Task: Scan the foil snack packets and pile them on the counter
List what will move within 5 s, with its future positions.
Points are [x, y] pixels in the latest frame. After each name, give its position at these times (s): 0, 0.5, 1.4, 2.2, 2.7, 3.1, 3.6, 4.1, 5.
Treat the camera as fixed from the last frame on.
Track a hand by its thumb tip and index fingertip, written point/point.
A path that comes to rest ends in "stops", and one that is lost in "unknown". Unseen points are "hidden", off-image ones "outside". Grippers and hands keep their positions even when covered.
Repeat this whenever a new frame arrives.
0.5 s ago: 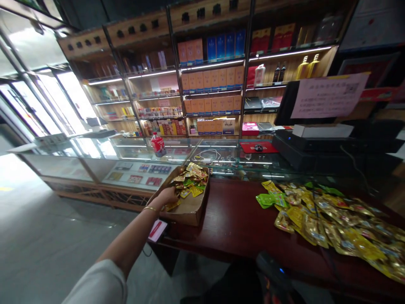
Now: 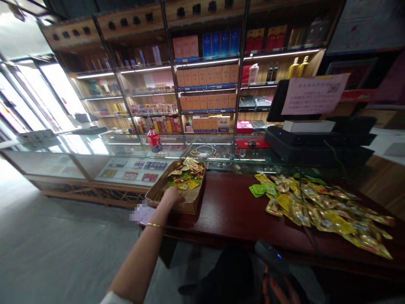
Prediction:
black handheld barcode scanner: hidden hidden [248, 244] [242, 226] [244, 231] [238, 226] [235, 222] [245, 228] [234, 220]
left hand: [181, 198]/[181, 193] [224, 212]/[222, 205] [225, 216]/[224, 212] [222, 215]/[224, 212] [223, 214]/[224, 212] [222, 214]/[224, 212] [223, 216]/[224, 214] [224, 213]/[224, 210] [224, 215]/[224, 216]

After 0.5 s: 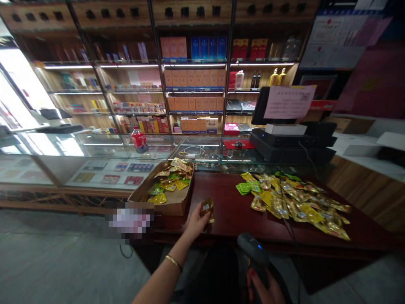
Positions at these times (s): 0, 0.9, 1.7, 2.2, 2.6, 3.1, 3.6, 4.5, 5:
black handheld barcode scanner: hidden [234, 239] [228, 224] [230, 228] [224, 224] [221, 220] [231, 225] [221, 218] [223, 220]
left hand: [211, 211]/[209, 205] [212, 215]/[211, 212] [209, 214]/[211, 212] [210, 214]/[211, 212] [209, 214]/[211, 211] [210, 215]/[211, 214] [211, 213]/[211, 210] [211, 214]/[211, 216] [210, 216]/[211, 216]

